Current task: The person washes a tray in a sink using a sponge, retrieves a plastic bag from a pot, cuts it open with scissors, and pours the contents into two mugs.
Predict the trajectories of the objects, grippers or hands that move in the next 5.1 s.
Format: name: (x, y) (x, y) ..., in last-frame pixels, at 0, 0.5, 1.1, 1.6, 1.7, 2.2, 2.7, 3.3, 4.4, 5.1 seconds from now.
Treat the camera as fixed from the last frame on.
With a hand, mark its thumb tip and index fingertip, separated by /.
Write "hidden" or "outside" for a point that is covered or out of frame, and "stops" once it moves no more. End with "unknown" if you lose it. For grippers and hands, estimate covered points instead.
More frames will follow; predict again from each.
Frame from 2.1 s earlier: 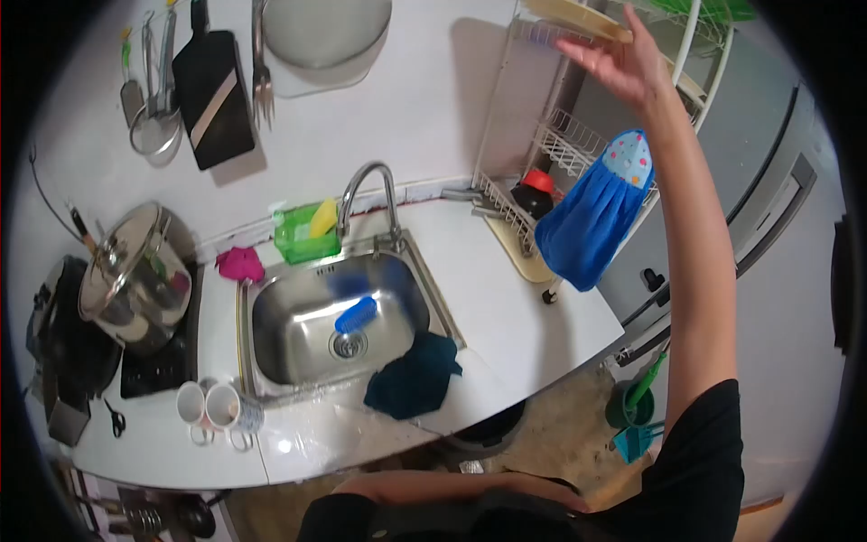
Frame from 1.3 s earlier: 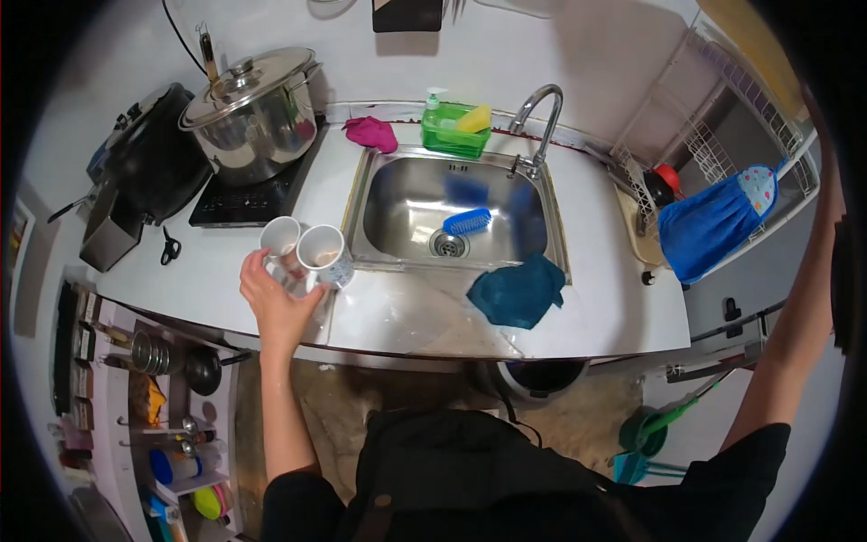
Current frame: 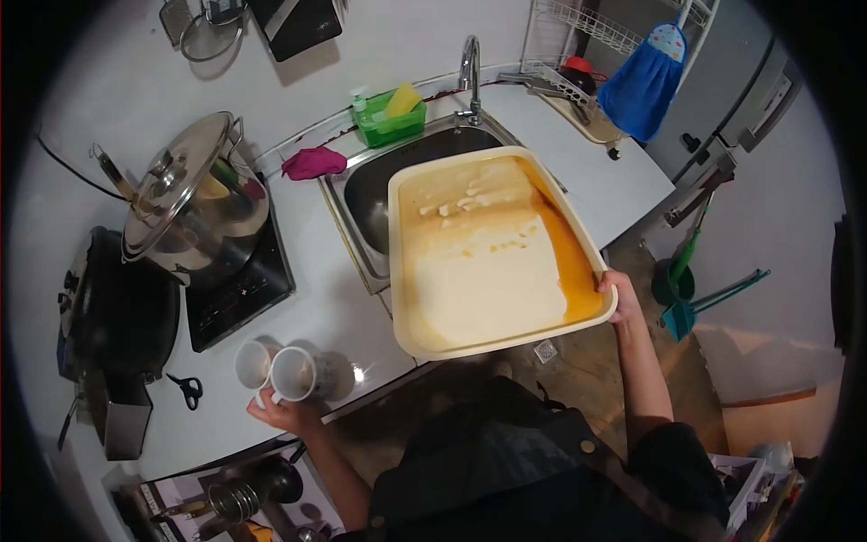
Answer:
cream plastic tray: (494, 252) (496, 220) (510, 201) (500, 198) (495, 194) (487, 193) (487, 201) stops
white mug with blue pattern: (301, 374) (270, 380) stops
white mug with brown pattern: (257, 363) (231, 384) stops
yellow and green sponge: (402, 100) (402, 100) (402, 100) (402, 100) (402, 100) (405, 91) (396, 116) (546, 160) (524, 183) (554, 171)
left hand: (278, 389)/(275, 387) (272, 433)/(237, 433) (448, 150)/(442, 136) (482, 161)/(489, 164) (487, 142)/(492, 147) (435, 98)/(430, 96) (397, 120)/(397, 113) (542, 168)/(547, 155) (522, 184)/(518, 175) (550, 165)/(552, 159)
right hand: (599, 286)/(575, 267) (569, 192)/(560, 205) (573, 189)/(570, 185) (544, 203)/(550, 183) (538, 195)/(544, 172) (540, 182)/(535, 166) (544, 185)/(527, 187) (550, 184)/(529, 185) (550, 191)/(530, 186) (549, 192)/(531, 189)

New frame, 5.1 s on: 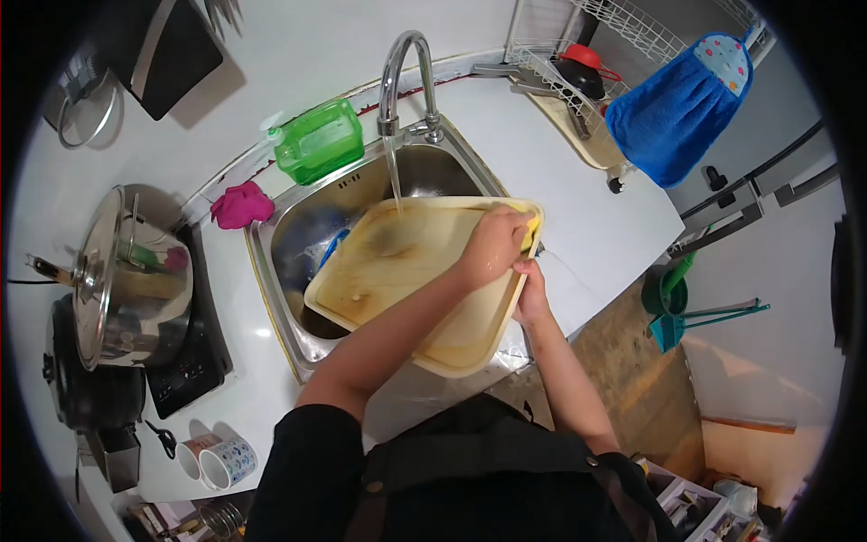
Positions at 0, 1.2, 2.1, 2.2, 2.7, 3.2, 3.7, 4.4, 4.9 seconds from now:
yellow and green sponge: (528, 229) (473, 217) (332, 285) (338, 285) (392, 312) (402, 317) (467, 259) (504, 212) (462, 208)
left hand: (521, 228)/(526, 216) (477, 210)/(472, 212) (338, 302)/(339, 284) (331, 296)/(331, 280) (380, 331)/(387, 328) (381, 333)/(387, 331) (457, 275)/(461, 255) (502, 223)/(499, 210) (465, 213)/(467, 208)
right hand: (515, 264)/(493, 253) (512, 266)/(490, 253) (526, 247)/(498, 238) (526, 246)/(499, 238) (527, 247)/(499, 236) (525, 248)/(498, 238) (522, 249)/(500, 241) stops

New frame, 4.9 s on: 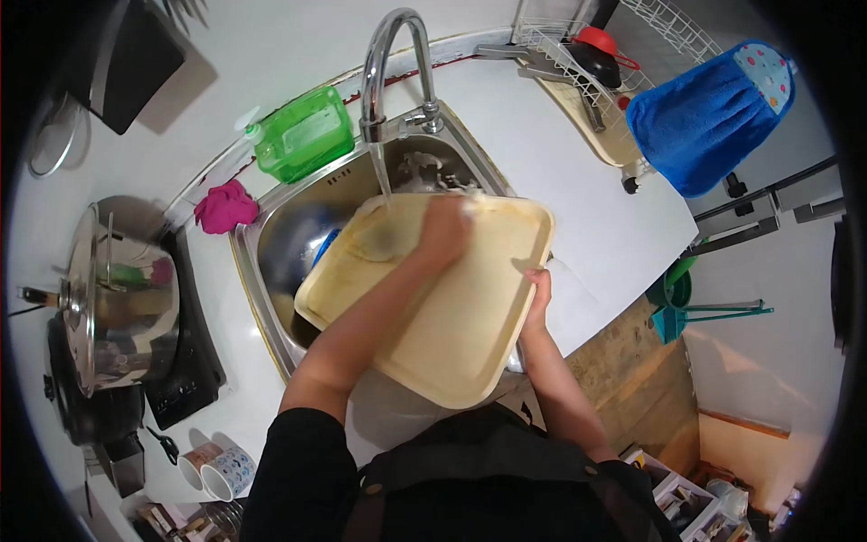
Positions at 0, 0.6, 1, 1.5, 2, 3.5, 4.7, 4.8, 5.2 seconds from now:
cream plastic tray: (431, 294) (429, 293) (429, 293) (430, 295) (432, 294) (391, 327) (355, 336) (352, 341) (413, 337)
yellow and green sponge: (463, 209) (488, 208) (478, 214) (433, 211) (330, 270) (413, 203) (427, 311) (415, 330) (377, 394)
left hand: (467, 215)/(469, 209) (487, 208)/(491, 203) (478, 209)/(484, 204) (438, 228)/(439, 216) (335, 282)/(326, 281) (425, 193)/(436, 177) (420, 346)/(418, 306) (406, 362)/(408, 317) (374, 418)/(405, 367)
right hand: (529, 266)/(506, 257) (531, 266)/(505, 255) (530, 266)/(507, 257) (529, 268)/(508, 256) (528, 271)/(518, 245) (529, 367)/(511, 318) (507, 290)/(498, 290) (523, 259)/(512, 261) (552, 209)/(500, 233)

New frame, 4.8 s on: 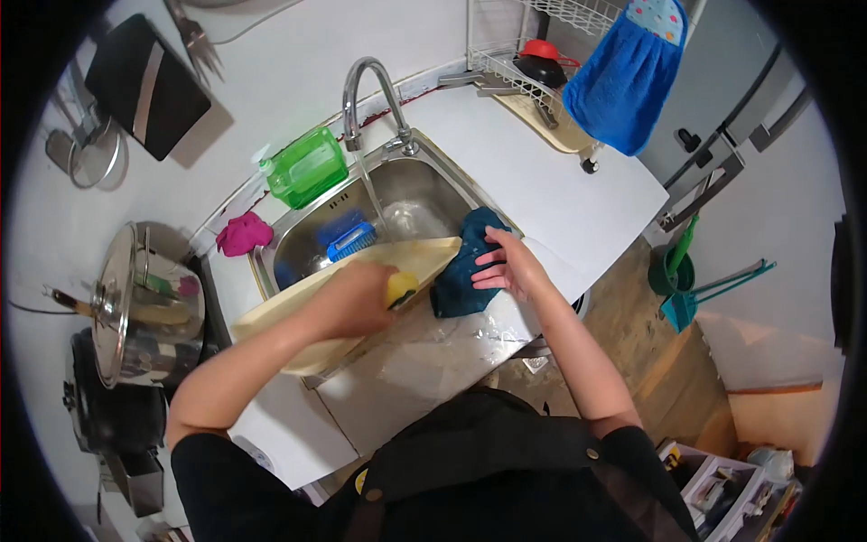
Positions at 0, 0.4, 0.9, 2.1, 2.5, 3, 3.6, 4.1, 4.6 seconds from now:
cream plastic tray: (349, 301) (392, 285) (387, 272) (382, 274) (388, 268) (425, 250) (427, 247) (429, 277) (408, 291)
yellow and green sponge: (400, 289) (357, 305) (360, 245) (467, 269) (416, 195) (390, 229) (444, 238) (436, 234) (407, 195)
dark teal cloth: (467, 264) (467, 264) (467, 264) (467, 264) (467, 264) (467, 264) (467, 264) (467, 264) (545, 206)
left hand: (394, 314)/(394, 281) (358, 327)/(379, 280) (375, 262)/(370, 234) (464, 280)/(469, 274) (418, 201)/(420, 192) (390, 226)/(385, 222) (442, 236)/(443, 232) (442, 241)/(443, 225) (409, 185)/(417, 184)
right hand: (488, 230)/(484, 240) (498, 181)/(466, 215) (492, 248)/(474, 237) (491, 220)/(473, 226) (482, 234)/(471, 232) (524, 225)/(520, 215) (488, 287)/(511, 249) (501, 245)/(478, 249) (578, 164)/(583, 149)

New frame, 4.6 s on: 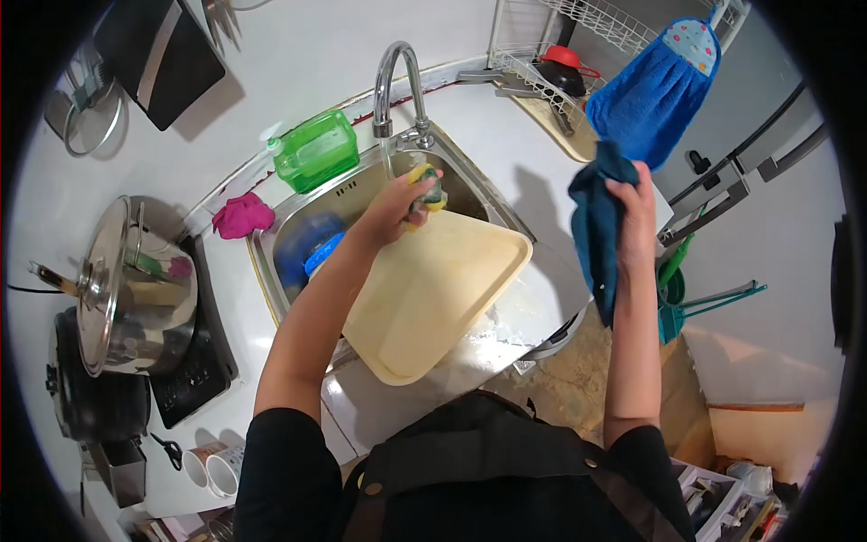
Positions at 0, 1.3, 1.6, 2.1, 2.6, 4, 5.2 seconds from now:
yellow and green sponge: (427, 190) (308, 131) (299, 137) (307, 134) (313, 137) (408, 183) (399, 220)
dark teal cloth: (599, 224) (556, 237) stops
left hand: (432, 180)/(438, 179) (275, 121)/(276, 138) (280, 127)/(277, 144) (281, 125)/(277, 141) (284, 110)/(280, 106) (406, 171)/(420, 161) (394, 201)/(401, 194)
right hand: (611, 180)/(616, 165) (338, 152)/(347, 157) (309, 154)/(301, 122) (327, 129)/(327, 119) (354, 203)/(366, 221) (536, 239)/(529, 238) (525, 242)/(517, 230)

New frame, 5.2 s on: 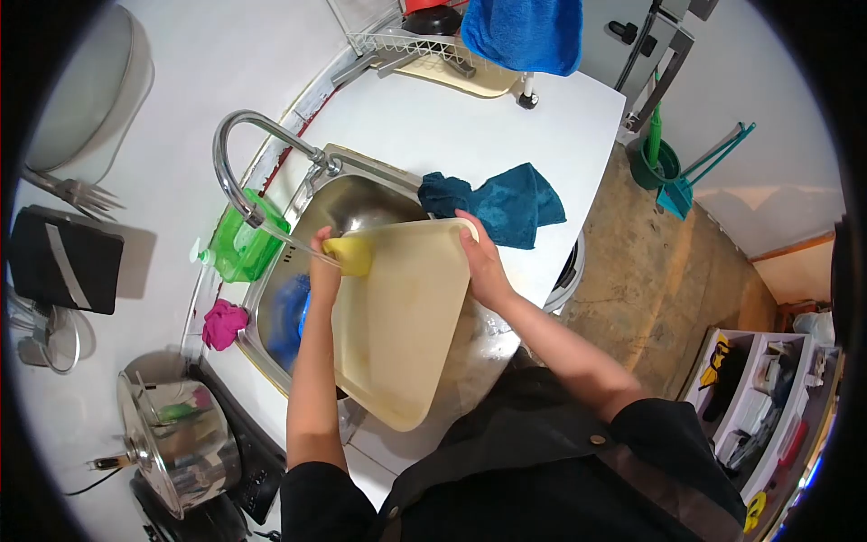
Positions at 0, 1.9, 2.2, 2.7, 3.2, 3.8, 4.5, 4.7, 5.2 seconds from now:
yellow and green sponge: (349, 255) hidden (459, 296) (349, 363) stops
blue hand towel: (523, 31) (523, 31) (523, 31) (523, 31) (523, 31) (523, 31) (523, 31) (523, 31) outside
left hand: (333, 243)/(336, 232) (501, 273)/(505, 256) (447, 294)/(448, 279) (350, 286)/(343, 268) (327, 238)/(329, 236) (300, 301)/(298, 287) (338, 348)/(326, 330) (346, 351)/(331, 332) (395, 292)/(379, 263)
right hand: (464, 229)/(455, 214) (451, 222)/(444, 214) (445, 253)/(452, 227) (455, 236)/(455, 219) (340, 203)/(317, 187) (353, 214)/(320, 202) (452, 161)/(422, 141) (507, 216)/(488, 201) (577, 65)/(568, 60)

